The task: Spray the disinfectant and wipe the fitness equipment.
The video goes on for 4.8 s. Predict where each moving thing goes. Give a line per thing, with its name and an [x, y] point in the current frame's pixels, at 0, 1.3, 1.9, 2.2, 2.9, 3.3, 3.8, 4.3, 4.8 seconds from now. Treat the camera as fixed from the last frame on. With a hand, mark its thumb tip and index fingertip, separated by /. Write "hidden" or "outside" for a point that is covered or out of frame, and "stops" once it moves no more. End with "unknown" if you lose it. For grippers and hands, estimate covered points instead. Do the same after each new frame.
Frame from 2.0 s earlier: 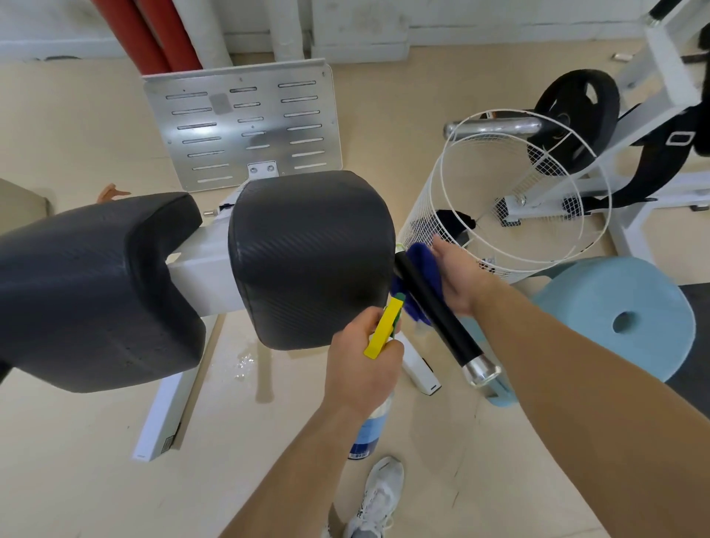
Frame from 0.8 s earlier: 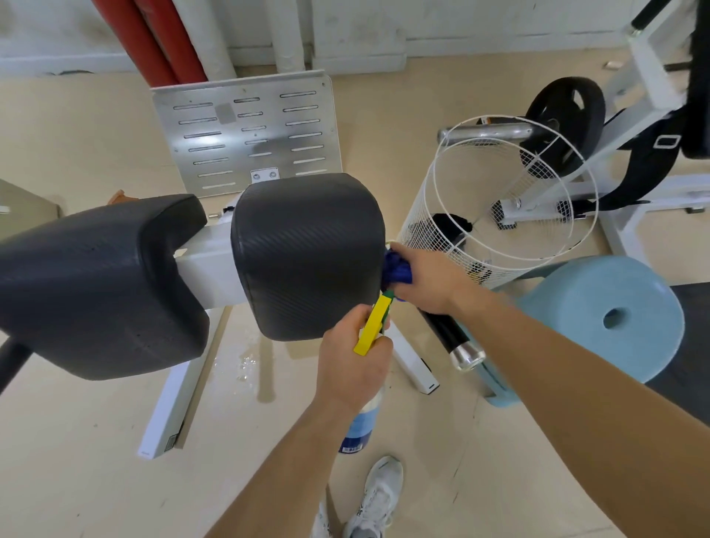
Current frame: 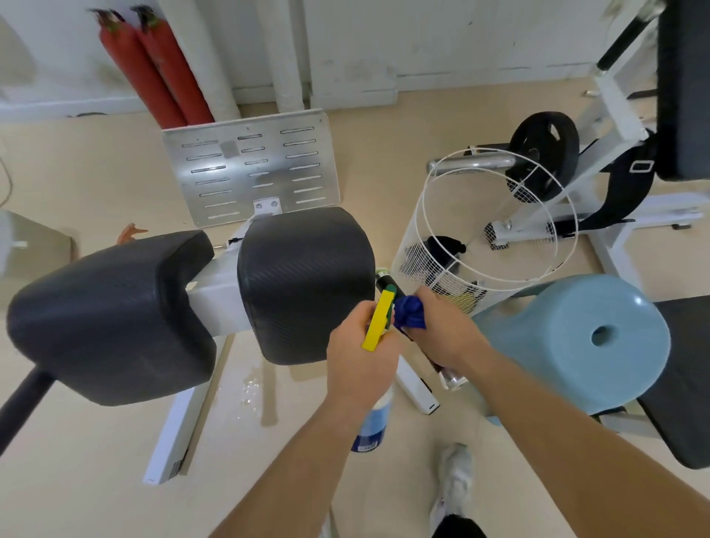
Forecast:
spray bottle with yellow trigger: [375, 379] [481, 267] [451, 278] [451, 269] [349, 235] [266, 269] [235, 336] [220, 466] [202, 447]
blue cleaning cloth: [409, 312] [446, 205] [424, 218] [402, 216] [356, 220] [344, 208] [379, 259] [340, 314] [227, 235]
left hand: [389, 330]/[392, 332] [434, 238]/[439, 228] [402, 254]/[408, 248] [418, 243]/[413, 228] [332, 185]/[348, 159] [258, 208]/[278, 189] [233, 266]/[253, 251] [216, 388]/[230, 374] [218, 374]/[221, 386]
right hand: [405, 325]/[413, 310] [444, 197]/[445, 193] [419, 212]/[420, 208] [399, 199]/[393, 199] [357, 214]/[346, 230] [335, 214]/[335, 216] [380, 243]/[376, 259] [345, 292]/[340, 299] [223, 226]/[231, 208]

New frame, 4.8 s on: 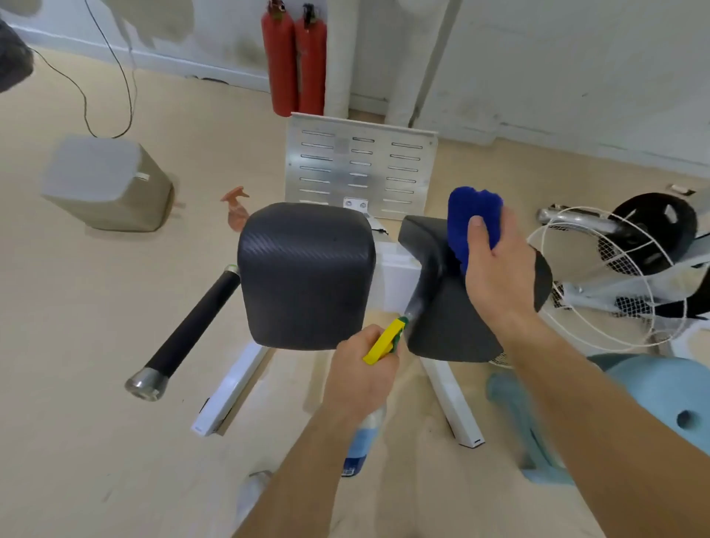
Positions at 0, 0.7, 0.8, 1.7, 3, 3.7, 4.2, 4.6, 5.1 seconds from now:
spray bottle with yellow trigger: [366, 405] [333, 364] [334, 361] [372, 318] [279, 323] [273, 411] [275, 385] [263, 399] [263, 410]
blue cleaning cloth: [472, 224] [407, 288] [410, 265] [431, 182] [419, 270] [388, 269] [322, 263] [322, 306] [305, 328]
left hand: [391, 344]/[390, 355] [370, 310]/[375, 314] [369, 307]/[377, 310] [396, 248]/[390, 258] [297, 265]/[318, 253] [286, 346]/[295, 348] [279, 343]/[291, 325] [258, 348]/[274, 324] [262, 362]/[273, 347]
right hand: [482, 215]/[480, 202] [432, 312]/[422, 297] [434, 307]/[424, 286] [427, 171]/[427, 175] [404, 260]/[417, 258] [392, 268]/[409, 234] [319, 282]/[322, 272] [342, 309]/[331, 309] [314, 339]/[302, 340]

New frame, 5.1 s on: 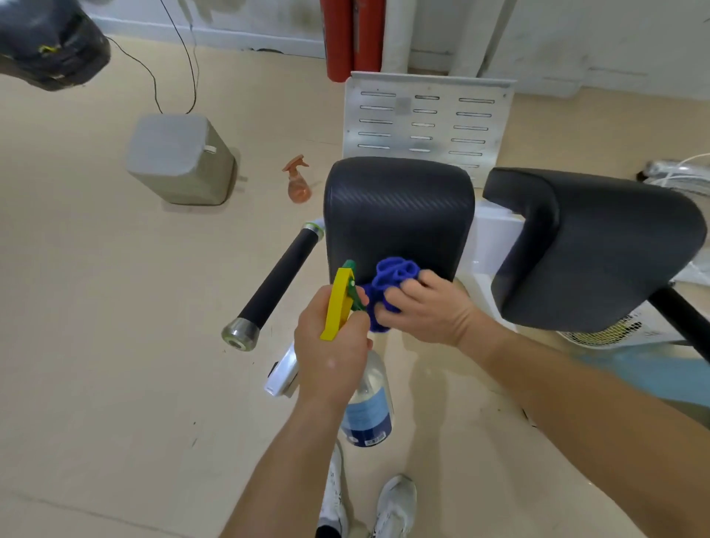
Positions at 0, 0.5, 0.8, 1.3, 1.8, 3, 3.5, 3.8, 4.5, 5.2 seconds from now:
spray bottle with yellow trigger: [359, 366] [327, 382] [321, 377] [331, 378] [325, 386] [331, 362] [384, 373] [415, 383] [448, 344] [413, 368]
blue cleaning cloth: [389, 287] [369, 279] [355, 206] [400, 310] [346, 197] [408, 295] [438, 266] [451, 346] [484, 227] [478, 250]
left hand: [355, 317]/[367, 301] [327, 327]/[335, 313] [320, 327]/[332, 310] [342, 329]/[354, 314] [334, 334]/[343, 331] [315, 320]/[324, 306] [384, 332]/[397, 313] [415, 335]/[434, 320] [455, 314]/[464, 304] [408, 330]/[423, 320]
right hand: [399, 299]/[386, 300] [375, 286]/[372, 290] [364, 202]/[375, 197] [409, 321]/[411, 312] [350, 202]/[362, 188] [433, 288]/[420, 287] [435, 282]/[447, 271] [449, 337]/[453, 348] [483, 228]/[486, 220] [468, 255]/[464, 265]

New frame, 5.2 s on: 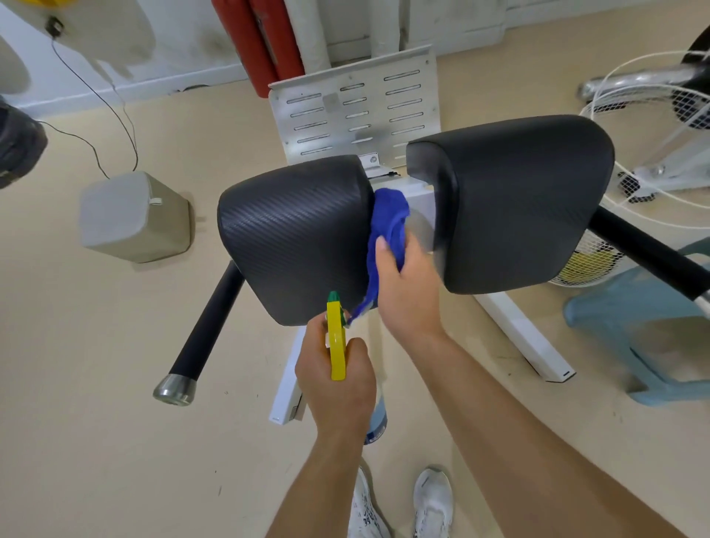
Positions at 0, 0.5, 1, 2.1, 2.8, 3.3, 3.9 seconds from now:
spray bottle with yellow trigger: [355, 375] [347, 409] [348, 403] [282, 421] [278, 419] [282, 417] [272, 427]
blue cleaning cloth: [387, 235] [401, 334] [400, 330] [381, 323] [303, 324] [369, 321] [311, 269]
left hand: [345, 336]/[351, 323] [357, 380]/[359, 358] [353, 389]/[355, 379] [295, 404]/[294, 381] [287, 388]/[284, 384] [282, 390]/[283, 372] [273, 401]/[272, 378]
right hand: [380, 243]/[376, 255] [408, 324]/[406, 319] [416, 323]/[405, 315] [404, 311]/[385, 297] [325, 308]/[301, 314] [395, 295]/[377, 317] [324, 282]/[319, 231]

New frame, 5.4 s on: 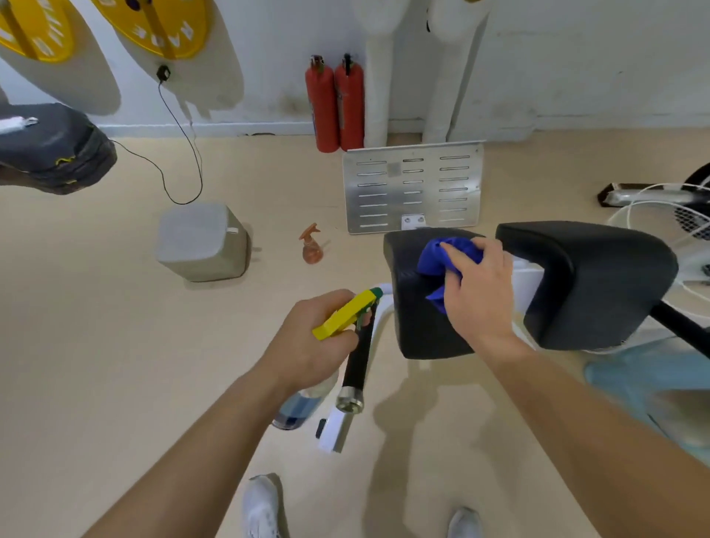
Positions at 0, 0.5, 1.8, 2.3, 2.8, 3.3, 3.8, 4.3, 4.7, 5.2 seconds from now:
spray bottle with yellow trigger: [322, 366] [295, 333] [287, 328] [266, 331] [262, 314] [282, 299] [306, 247] [313, 206] [332, 208] [339, 221]
blue cleaning cloth: [445, 262] [425, 382] [404, 267] [403, 318] [410, 348] [416, 271] [406, 241] [396, 249] [465, 237] [442, 240]
left hand: [347, 337]/[367, 323] [332, 345]/[348, 339] [303, 310]/[319, 303] [283, 311]/[295, 305] [275, 302]/[292, 294] [303, 280]/[319, 276] [326, 229]/[337, 228] [341, 203]/[355, 207] [359, 210]/[367, 217] [375, 222]/[371, 223]
right hand: [453, 270]/[449, 248] [437, 380]/[430, 383] [385, 283]/[389, 275] [399, 343]/[402, 337] [411, 378]/[410, 377] [384, 295]/[387, 288] [373, 241]/[378, 239] [377, 233]/[383, 233] [483, 229]/[487, 234] [445, 229]/[469, 237]

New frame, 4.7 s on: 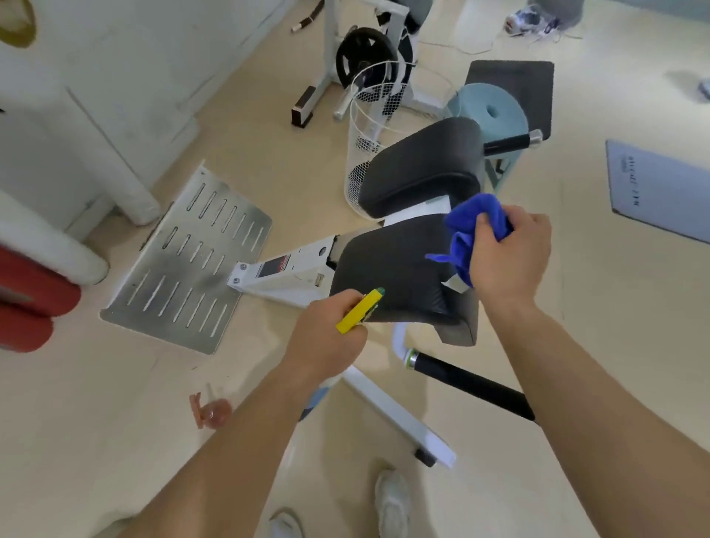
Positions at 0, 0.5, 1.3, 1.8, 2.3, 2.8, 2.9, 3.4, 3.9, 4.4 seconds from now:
spray bottle with yellow trigger: [331, 361] [338, 359] [299, 352] [276, 361] [308, 347] [328, 367] [336, 373] [306, 375] [276, 378] [338, 366]
blue cleaning cloth: [474, 233] [420, 255] [375, 283] [349, 294] [420, 247] [484, 339] [486, 356] [386, 317] [331, 311] [466, 325]
left hand: [356, 325]/[367, 320] [362, 313]/[362, 318] [308, 315]/[319, 310] [285, 329]/[295, 323] [320, 314]/[333, 305] [363, 357]/[375, 340] [372, 362]/[382, 348] [328, 363]/[340, 347] [285, 373]/[298, 358] [346, 360]/[359, 348]
right hand: [487, 214]/[485, 214] [422, 246]/[425, 231] [360, 311]/[326, 296] [341, 314]/[321, 318] [425, 259]/[402, 236] [503, 339]/[489, 324] [505, 354]/[494, 350] [404, 327]/[393, 300] [326, 315]/[317, 294] [476, 325]/[450, 314]

